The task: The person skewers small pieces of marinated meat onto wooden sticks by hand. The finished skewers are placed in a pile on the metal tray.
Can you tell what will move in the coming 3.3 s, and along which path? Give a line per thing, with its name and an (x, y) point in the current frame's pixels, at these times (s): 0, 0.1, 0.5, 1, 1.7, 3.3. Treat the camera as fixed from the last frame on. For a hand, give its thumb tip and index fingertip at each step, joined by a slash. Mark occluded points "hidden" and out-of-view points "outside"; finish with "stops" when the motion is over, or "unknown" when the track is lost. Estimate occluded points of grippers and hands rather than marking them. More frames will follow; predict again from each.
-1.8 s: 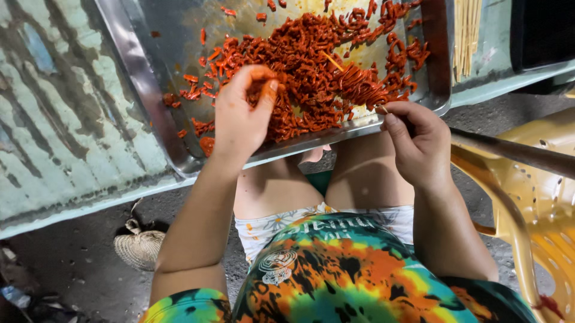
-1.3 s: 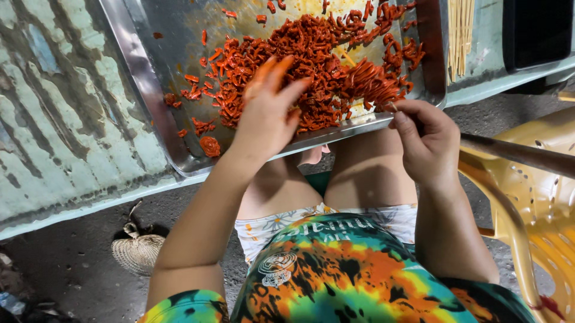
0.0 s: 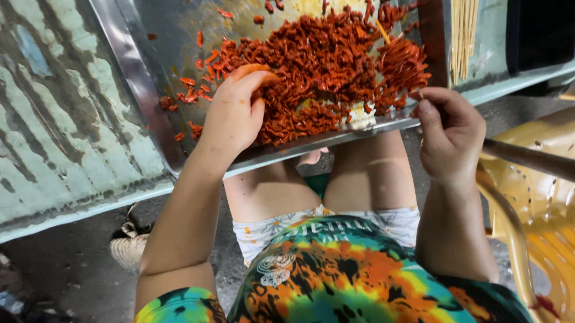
wooden skewer with marinated meat: (401, 63) (396, 65) (392, 66) (376, 77) (363, 83) (357, 81)
left hand: (256, 100)/(272, 81) (256, 91)/(266, 73) (248, 73)/(253, 60) (261, 75)/(259, 70) (228, 120)/(223, 108) (256, 113)/(247, 99)
right hand: (423, 103)/(422, 94) (420, 103)/(416, 98) (417, 107)/(416, 96) (402, 110)/(400, 101) (393, 115)/(388, 108) (387, 116)/(383, 106)

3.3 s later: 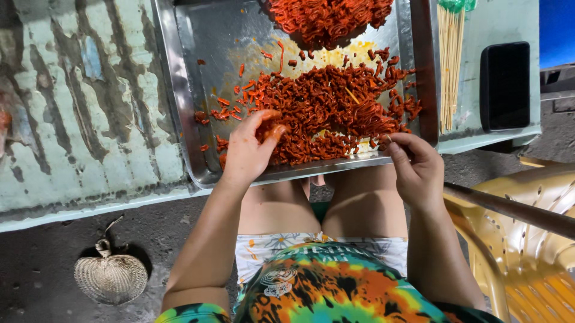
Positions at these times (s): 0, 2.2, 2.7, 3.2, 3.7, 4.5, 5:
wooden skewer with marinated meat: (369, 116) (448, 50) (460, 51) (447, 78) (418, 111) (392, 124) (382, 124)
handful of red marinated meat: hidden hidden hidden hidden (307, 12) (309, 117) hidden
left hand: (282, 131)/(275, 118) outside outside unknown
right hand: (392, 146)/(389, 138) (452, 79)/(453, 67) (466, 80)/(469, 69) (451, 109)/(452, 100) (426, 149)/(423, 143) (407, 155)/(403, 148) (402, 153)/(396, 147)

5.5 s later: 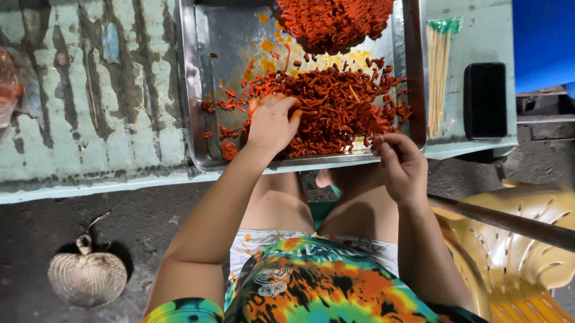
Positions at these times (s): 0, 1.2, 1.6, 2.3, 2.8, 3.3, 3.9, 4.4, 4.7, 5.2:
wooden skewer with marinated meat: (369, 116) (356, 117) (362, 117) (355, 118) (355, 118) (338, 127) (335, 128) (339, 124) stops
red marinated meat strip: hidden hidden (312, 97) (300, 98) (292, 98) (300, 109) (302, 105) (306, 103) (307, 105) (303, 114)
left hand: (298, 111)/(297, 104) (308, 111)/(308, 103) (316, 97)/(315, 91) (296, 100)/(294, 92) (292, 97)/(294, 87) (296, 104)/(294, 87) (299, 107)/(294, 90) (294, 104)/(297, 97) (300, 109)/(300, 100) (293, 115)/(298, 106)
right hand: (384, 144)/(380, 138) (381, 145)/(380, 134) (388, 146)/(386, 135) (383, 148)/(381, 137) (383, 148)/(381, 137) (376, 155)/(370, 141) (373, 157)/(367, 141) (373, 151)/(368, 138) stops

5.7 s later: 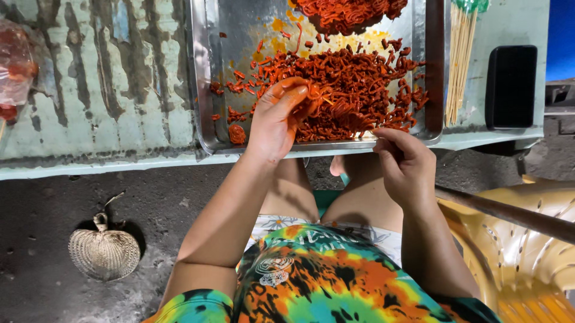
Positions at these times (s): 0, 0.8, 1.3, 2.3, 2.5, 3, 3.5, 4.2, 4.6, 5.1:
wooden skewer with marinated meat: (349, 115) (342, 117) (339, 111) (359, 104) (359, 107) (349, 112) (335, 122) (330, 122) (334, 121) (326, 123)
red marinated meat strip: (315, 95) (322, 104) (327, 100) hidden hidden hidden hidden hidden hidden hidden
red marinated meat strip: hidden hidden hidden (301, 111) (301, 103) (295, 101) (298, 107) (304, 105) (303, 109) (306, 114)
left hand: (299, 91)/(303, 84) (318, 105)/(321, 99) (326, 106)/(328, 90) (305, 112)/(302, 106) (298, 103)/(299, 97) (296, 104)/(295, 93) (289, 102)/(291, 91) (298, 105)/(293, 90) (292, 105)/(293, 96) (301, 114)/(302, 105)
right hand: (382, 145)/(378, 132) (378, 146)/(372, 132) (371, 139)/(367, 128) (385, 134)/(385, 125) (386, 137)/(387, 127) (381, 141)/(380, 130) (374, 150)/(369, 136) (371, 150)/(367, 137) (374, 149)/(368, 134) (368, 149)/(364, 137)

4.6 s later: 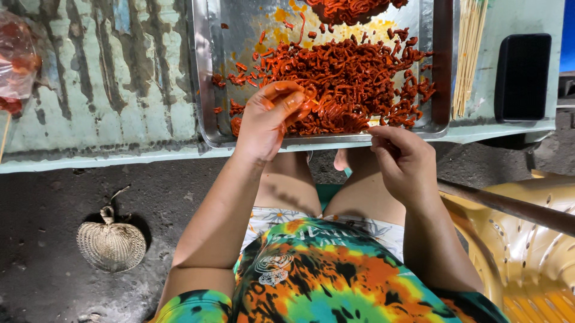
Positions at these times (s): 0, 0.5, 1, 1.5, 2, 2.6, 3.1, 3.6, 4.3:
wooden skewer with marinated meat: (339, 115) (331, 117) (334, 108) (321, 87) (354, 76) (377, 89) (358, 104) (343, 113) (343, 109)
red marinated meat strip: (307, 101) (310, 107) (321, 97) (310, 78) hidden hidden hidden hidden hidden
red marinated meat strip: hidden hidden hidden hidden hidden (304, 89) (305, 81) (308, 85) (315, 93)
left hand: (296, 97)/(297, 88) (305, 107)/(306, 97) (319, 105)/(319, 87) (329, 98)/(325, 85) (317, 105)/(314, 94) (307, 94)/(304, 86) (295, 80)/(301, 73) (305, 90)/(300, 71) (306, 93)/(306, 85)
right hand: (380, 144)/(374, 128) (374, 144)/(370, 131) (367, 137)/(364, 128) (351, 122)/(348, 115) (381, 110)/(382, 106) (398, 125)/(400, 121) (388, 138)/(389, 127) (385, 146)/(382, 133) (384, 141)/(381, 129)

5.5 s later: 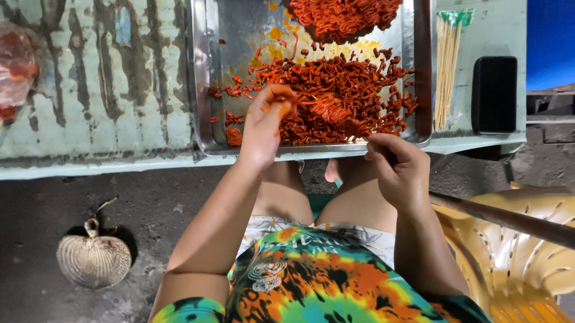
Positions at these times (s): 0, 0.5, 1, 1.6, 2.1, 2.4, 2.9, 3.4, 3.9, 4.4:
wooden skewer with marinated meat: (336, 113) (329, 120) (332, 119) (333, 120) (340, 122) (340, 121) (342, 114) (349, 116) (347, 115) (344, 114)
red marinated meat strip: (295, 101) (301, 102) (306, 102) (308, 98) (316, 101) (312, 107) (310, 94) (317, 87) (324, 96) (324, 98)
left hand: (289, 101)/(292, 93) (292, 99)/(287, 89) (298, 101)/(294, 91) (305, 102)/(303, 87) (310, 95)/(317, 95) (310, 101)/(315, 104) (305, 92)/(307, 86) (311, 87)/(322, 72) (316, 94)/(318, 86) (316, 99)/(319, 90)
right hand: (372, 146)/(371, 137) (370, 153)/(367, 143) (372, 154)/(369, 143) (372, 155)/(369, 143) (380, 157)/(375, 143) (382, 156)/(378, 141) (382, 150)/(380, 140) stops

